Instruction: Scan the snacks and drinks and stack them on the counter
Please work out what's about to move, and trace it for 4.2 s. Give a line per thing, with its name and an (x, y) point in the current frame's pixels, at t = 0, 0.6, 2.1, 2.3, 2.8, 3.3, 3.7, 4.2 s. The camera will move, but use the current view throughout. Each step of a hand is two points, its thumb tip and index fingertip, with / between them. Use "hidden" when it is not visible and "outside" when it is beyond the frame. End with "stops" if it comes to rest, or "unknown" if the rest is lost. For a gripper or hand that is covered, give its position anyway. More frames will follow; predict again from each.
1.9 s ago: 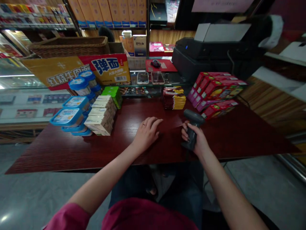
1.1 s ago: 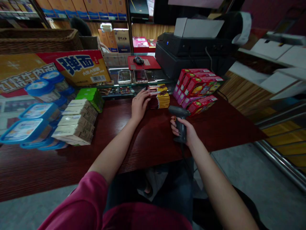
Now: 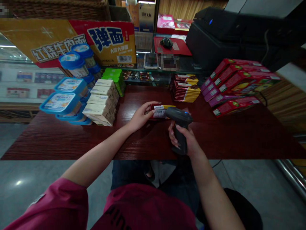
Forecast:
black handheld barcode scanner: (180, 126) (179, 128) (181, 129) (180, 129) (187, 126) (210, 128) (206, 129) (175, 126)
red and yellow chocolate bar: (163, 111) (161, 111) (136, 91) (135, 90) stops
red and yellow chocolate bar: (188, 88) (188, 88) (188, 88) (188, 88) (188, 88) (192, 88) (160, 104) (159, 106)
left hand: (157, 112)/(160, 104) (154, 111)/(158, 103) (144, 100)/(139, 93) (140, 95)/(139, 92) (151, 101)/(152, 89) (183, 92)/(184, 86) (151, 95)/(151, 98) (152, 102)/(156, 101)
right hand: (176, 127)/(173, 126) (174, 128)/(172, 130) (176, 128)/(171, 130) (176, 128)/(171, 130) (183, 125)/(177, 126) (208, 125)/(201, 125) (202, 127)/(196, 127) (170, 124)/(167, 126)

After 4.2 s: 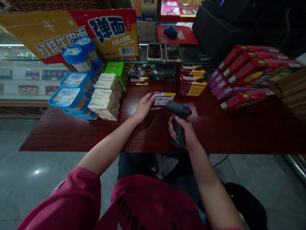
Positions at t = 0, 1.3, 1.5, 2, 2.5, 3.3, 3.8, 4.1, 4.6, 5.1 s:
black handheld barcode scanner: (179, 119) (180, 119) (179, 119) (178, 117) (179, 117) (194, 116) (191, 117) (188, 117) stops
red and yellow chocolate bar: (163, 99) (136, 81) (136, 80) (141, 83) (137, 79) (140, 78) (140, 78) (140, 78) (140, 78) hidden
red and yellow chocolate bar: (194, 80) (194, 80) (194, 80) (194, 80) (194, 80) (193, 80) (172, 95) (173, 97) (173, 96) (146, 78)
left hand: (155, 95)/(159, 94) (134, 85)/(139, 85) (136, 87)/(139, 85) (139, 88)/(142, 84) (135, 84)/(138, 78) (176, 85)/(182, 81) (162, 91)/(163, 88) (166, 94)/(169, 91) (163, 98)/(165, 95) (133, 82)/(141, 79)
right hand: (174, 117)/(171, 119) (175, 116)/(171, 118) (175, 116)/(171, 117) (174, 115)/(170, 117) (175, 115)/(170, 117) (191, 112)/(186, 114) (186, 116)/(181, 116) (183, 116)/(180, 119) (182, 116)/(178, 118) (181, 117)/(177, 119)

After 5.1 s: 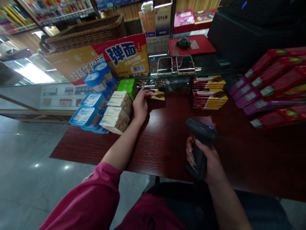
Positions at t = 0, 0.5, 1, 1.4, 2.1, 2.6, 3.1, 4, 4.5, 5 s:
black handheld barcode scanner: (200, 142) (199, 142) (198, 141) (213, 130) (243, 125) (228, 131) (229, 131) (224, 130) (223, 129) (233, 127)
red and yellow chocolate bar: (155, 94) (151, 95) (149, 93) (149, 93) (149, 93) (149, 93) (149, 93) hidden hidden hidden
red and yellow chocolate bar: (211, 95) (211, 95) (211, 95) (211, 95) (207, 92) (199, 101) (193, 97) (151, 93) (150, 91) (149, 91)
left hand: (143, 97)/(151, 94) (148, 101)/(151, 92) (154, 102)/(152, 92) (172, 106)/(177, 92) (193, 97)/(193, 93) (187, 95)/(193, 90) (178, 94)/(181, 90) (144, 96)/(149, 91) (152, 101)/(152, 90) (198, 106)/(205, 92)
right hand: (193, 140)/(189, 141) (192, 141)/(189, 142) (192, 141)/(188, 141) (208, 126)/(202, 128) (240, 119)/(229, 122) (225, 131)/(217, 129) (225, 131)/(215, 129) (219, 128)/(213, 128) (221, 128)/(213, 128) (228, 125)/(220, 124)

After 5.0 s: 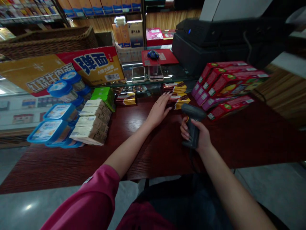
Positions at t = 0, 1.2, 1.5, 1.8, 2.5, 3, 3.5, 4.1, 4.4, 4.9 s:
black handheld barcode scanner: (193, 121) (184, 125) (184, 125) (185, 127) (185, 126) (185, 126) (192, 123) (190, 125) stops
red and yellow chocolate bar: (178, 98) (162, 111) (162, 111) (154, 101) (125, 96) stops
red and yellow chocolate bar: hidden (176, 100) (176, 100) (176, 100) (176, 100) (176, 100) (178, 102) (171, 105) (172, 111) (161, 96)
left hand: (169, 108)/(173, 96) (155, 105)/(156, 104) (155, 105)/(156, 105) (142, 100)/(143, 98) (122, 104)/(126, 96) (128, 106)/(128, 96) (167, 110)/(173, 99) (161, 101)/(163, 99) (165, 104)/(166, 103) (152, 100)/(152, 96)
right hand: (190, 120)/(185, 121) (181, 125)/(177, 127) (181, 125)/(177, 127) (182, 125)/(177, 127) (182, 124)/(177, 126) (182, 124)/(178, 126) (189, 120)/(184, 122) (186, 124)/(181, 125) stops

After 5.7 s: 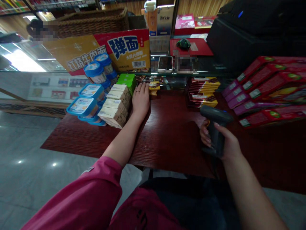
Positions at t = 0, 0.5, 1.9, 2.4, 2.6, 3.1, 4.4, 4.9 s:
black handheld barcode scanner: (216, 126) (218, 126) (217, 126) (220, 127) (219, 126) (220, 128) (226, 130) (228, 131)
red and yellow chocolate bar: (203, 98) (203, 98) (199, 106) (196, 100) (176, 84) (155, 83) stops
red and yellow chocolate bar: hidden hidden hidden hidden (208, 100) (208, 100) (207, 103) (203, 109)
left hand: (147, 93)/(150, 85) (157, 97)/(160, 84) (193, 99)/(196, 97) (187, 95)/(190, 92) (165, 89)/(166, 84) (147, 89)/(150, 85) (190, 108)/(198, 102) (189, 102)/(190, 102)
right hand: (212, 124)/(206, 125) (214, 123)/(209, 123) (215, 124)/(207, 125) (217, 124)/(209, 125) (215, 123)/(208, 126) (217, 125)/(208, 126) (221, 130)/(215, 128) (222, 133)/(215, 130)

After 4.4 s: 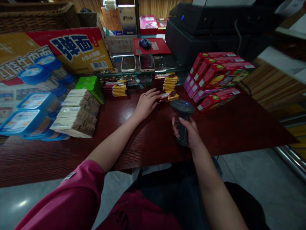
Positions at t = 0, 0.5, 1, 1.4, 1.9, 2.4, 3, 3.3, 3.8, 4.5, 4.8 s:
red and yellow chocolate bar: (167, 96) (164, 102) (162, 102) (133, 79) (117, 81) (115, 82) stops
red and yellow chocolate bar: hidden hidden hidden (165, 96) (165, 96) (165, 96) (165, 96) (167, 97) (167, 103) (169, 109) (143, 93)
left hand: (158, 103)/(163, 96) (154, 98)/(156, 98) (154, 98)/(156, 99) (126, 84)/(126, 81) (109, 89)/(112, 83) (109, 94)/(109, 81) (147, 101)/(151, 90) (160, 104)/(165, 97) (159, 97)/(161, 98) (164, 107)/(167, 102) (136, 93)/(141, 86)
right hand: (178, 118)/(176, 117) (178, 121)/(174, 119) (173, 120)/(170, 121) (176, 119)/(173, 120) (175, 119)/(172, 120) (176, 119)/(172, 119) (179, 117)/(175, 116) (180, 116)/(176, 117) (177, 120)/(174, 120) stops

